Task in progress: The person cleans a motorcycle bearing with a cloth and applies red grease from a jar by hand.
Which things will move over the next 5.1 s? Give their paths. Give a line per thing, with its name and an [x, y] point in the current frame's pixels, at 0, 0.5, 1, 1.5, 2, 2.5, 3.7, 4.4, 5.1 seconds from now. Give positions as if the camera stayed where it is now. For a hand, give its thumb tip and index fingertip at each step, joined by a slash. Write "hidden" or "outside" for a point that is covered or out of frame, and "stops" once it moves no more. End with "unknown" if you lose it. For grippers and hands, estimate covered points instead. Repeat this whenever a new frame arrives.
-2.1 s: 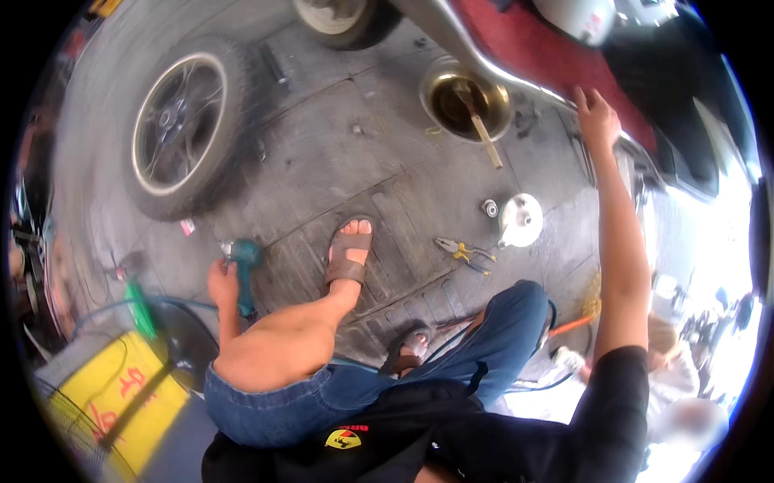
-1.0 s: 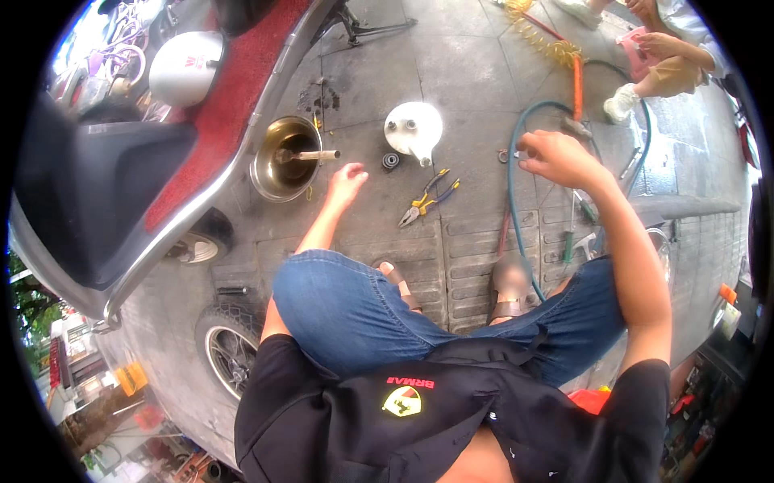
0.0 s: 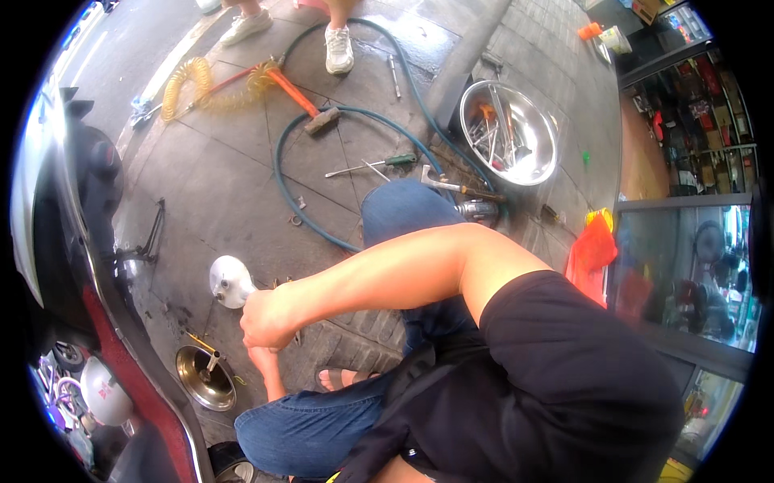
steel ball bearing: hidden hidden [242, 322] [169, 327] [162, 387] [160, 359] [167, 303] [170, 293] [171, 295]
metal pick with dark handle: hidden hidden hidden hidden hidden hidden [184, 302] [179, 290] [179, 282]
left hand: [268, 331]/[259, 330] [279, 316]/[269, 314] [239, 326]/[236, 309] [150, 322]/[165, 307] [141, 377]/[160, 371] [132, 352]/[154, 348] [129, 308]/[157, 301] [135, 298]/[161, 288] [137, 292]/[163, 285]
right hand: [277, 341]/[269, 337] [282, 329]/[276, 322] [230, 154]/[231, 136] [494, 146]/[494, 149] [472, 135]/[466, 132] [465, 129]/[466, 129] [172, 302]/[170, 303] [175, 293]/[168, 292] [179, 287]/[169, 284]

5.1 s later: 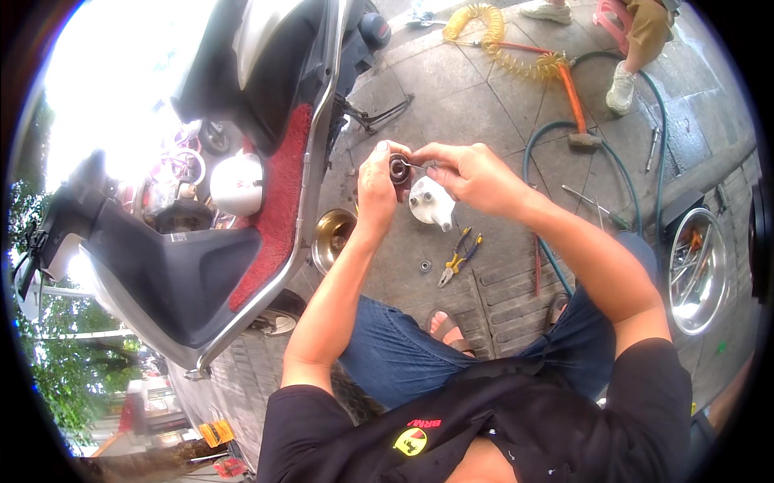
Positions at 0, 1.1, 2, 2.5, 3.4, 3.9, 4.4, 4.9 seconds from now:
steel ball bearing: [398, 169] [395, 155] [409, 155] [424, 163] [418, 171] [424, 164] [413, 167] [416, 169]
metal pick with dark handle: [432, 168] hidden [451, 197] [449, 165] stops
left hand: [382, 144]/[409, 158] [366, 145]/[401, 141] [375, 140]/[415, 145] [391, 137]/[437, 157] [403, 145]/[428, 167] [404, 143]/[428, 161] [394, 137]/[430, 163] [403, 138]/[430, 164]
right hand: [431, 172]/[419, 161] [432, 179]/[402, 157] [463, 199]/[442, 189] [452, 169]/[431, 141] [451, 173]/[421, 154] [439, 167]/[412, 143] [442, 171]/[422, 153] [448, 172]/[423, 154]

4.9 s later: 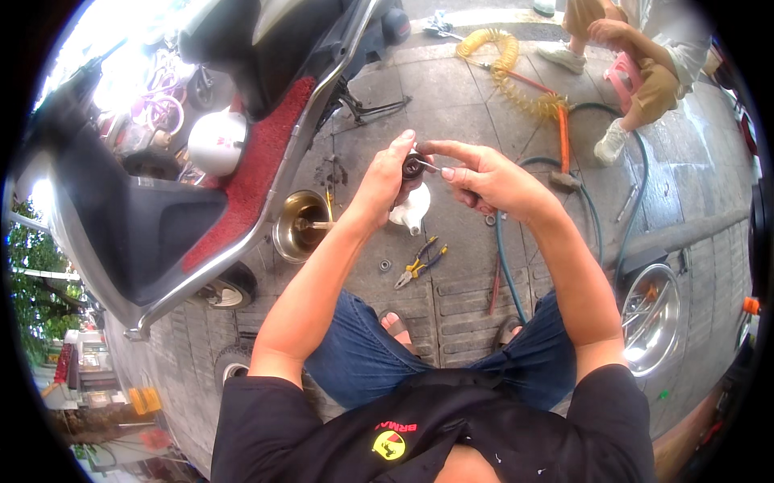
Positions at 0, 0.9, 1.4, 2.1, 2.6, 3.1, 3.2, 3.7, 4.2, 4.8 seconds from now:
steel ball bearing: [411, 165] [421, 159] [403, 153] [388, 180] [370, 229] [359, 258] [364, 257] hidden hidden [381, 253]
steel ball bearing: [385, 264] [385, 264] [385, 264] [385, 264] [385, 264] [385, 264] [385, 264] [385, 263] [380, 238] [411, 183]
metal pick with dark handle: [441, 170] hidden hidden [438, 207] [475, 244] [459, 258] [459, 260] [460, 261] [434, 256] [444, 201]
left hand: [408, 132]/[426, 164] [405, 138]/[426, 162] [379, 130]/[415, 149] [393, 158]/[394, 184] [394, 231]/[387, 235] [369, 256]/[360, 249] [373, 259]/[365, 249] [387, 268]/[383, 254] [374, 236]/[386, 234] [389, 168]/[424, 176]
right hand: [446, 175]/[424, 152] [443, 170]/[422, 136] [437, 192]/[410, 171] [446, 213]/[432, 201] [482, 248]/[477, 240] [467, 261]/[463, 255] [466, 264]/[463, 257] [469, 265]/[465, 258] [441, 262]/[432, 252] [442, 198]/[428, 201]

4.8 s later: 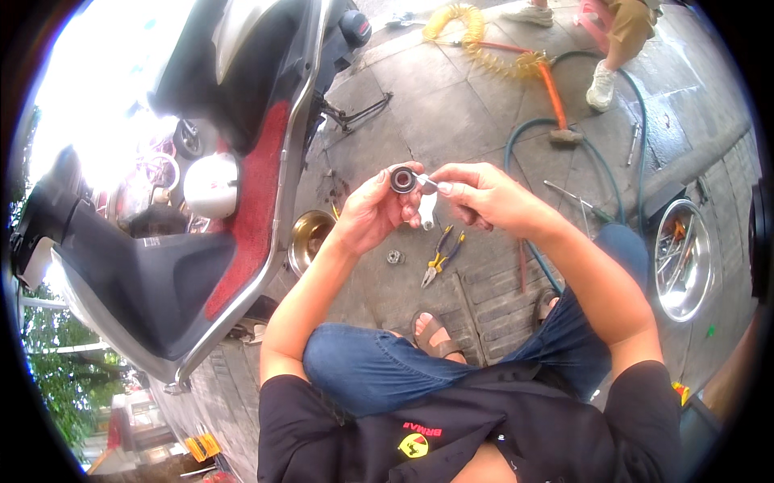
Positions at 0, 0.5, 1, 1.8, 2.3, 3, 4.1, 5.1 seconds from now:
steel ball bearing: [403, 180] [412, 194] [411, 186] [413, 191] [410, 191] [406, 180] [408, 191] [410, 190]
metal pick with dark handle: [445, 190] [448, 197] [431, 184] [444, 194] [434, 195] [429, 183] [424, 191] [439, 198]
left hand: [380, 170]/[419, 169] [393, 184]/[425, 180] [395, 182]/[419, 174] [414, 188]/[427, 182] [425, 193]/[422, 186] [423, 180]/[419, 174] [427, 193]/[418, 185] [428, 197]/[423, 178]
right hand: [442, 187]/[428, 194] [446, 198]/[430, 197] [438, 192]/[432, 183] [445, 196]/[430, 197] [438, 200]/[429, 195] [434, 188]/[426, 182] [436, 201]/[430, 196] [443, 200]/[436, 210]

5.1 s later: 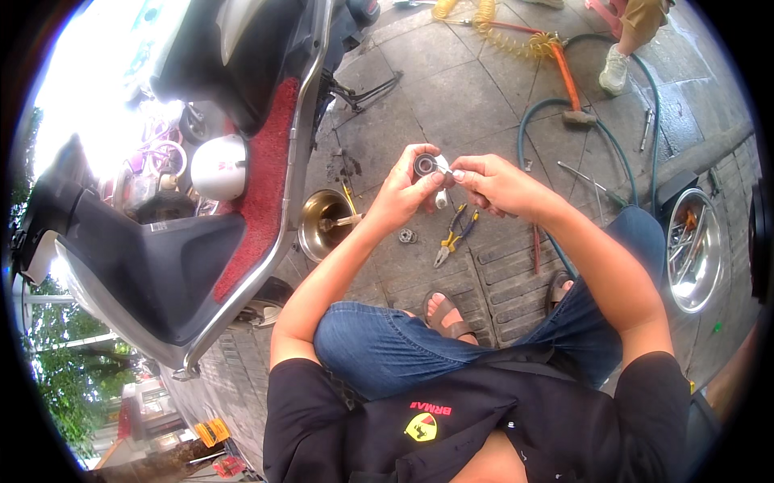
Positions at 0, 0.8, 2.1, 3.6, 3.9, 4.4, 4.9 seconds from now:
metal pick with dark handle: [453, 174] [455, 191] [463, 185] [428, 173] [428, 170] [435, 172] [450, 174]
left hand: [442, 173]/[437, 154] [434, 178]/[425, 163] [433, 176]/[430, 161] [420, 174]/[421, 160] [420, 170]/[419, 159] [421, 177]/[424, 157] [434, 193]/[434, 165]
right hand: [458, 176]/[450, 186] [446, 184]/[440, 199] [453, 178]/[443, 188] [444, 181]/[442, 178] [446, 183]/[446, 176] [450, 179]/[449, 174] [462, 181]/[453, 173]

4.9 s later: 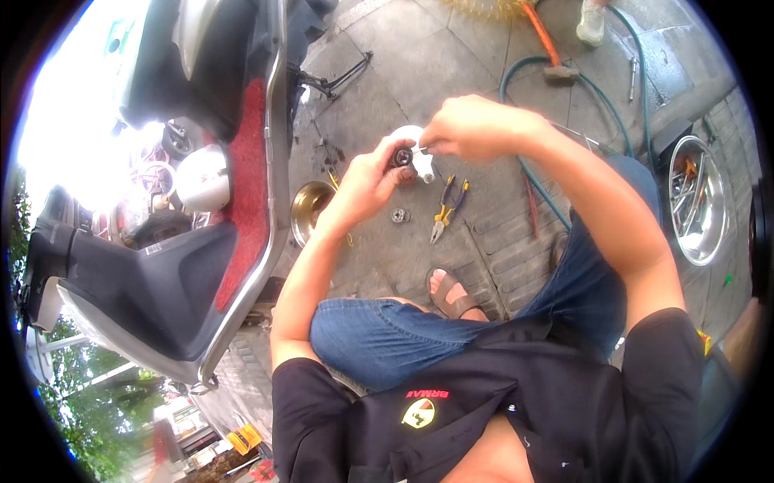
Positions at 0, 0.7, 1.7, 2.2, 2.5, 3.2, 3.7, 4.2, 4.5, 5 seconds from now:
steel ball bearing: [403, 156] [390, 136] [389, 147] [392, 148] [397, 150] [411, 188] [438, 258] stops
metal pick with dark handle: [424, 147] [414, 134] [409, 145] [413, 145] [410, 147] [425, 185] [447, 251] [447, 257] stops
left hand: [411, 170]/[407, 141] [403, 142]/[398, 124] [403, 150]/[398, 139] [410, 153]/[402, 136] [415, 156]/[404, 139] [422, 190]/[417, 177] [448, 262]/[434, 247] [445, 268]/[434, 256] stops
right hand: [438, 153]/[427, 147] [421, 141]/[419, 138] [425, 149]/[418, 144] [425, 152]/[417, 143] [428, 154]/[423, 147] [432, 188]/[427, 188] [450, 254]/[449, 251] [449, 258]/[456, 259] stops

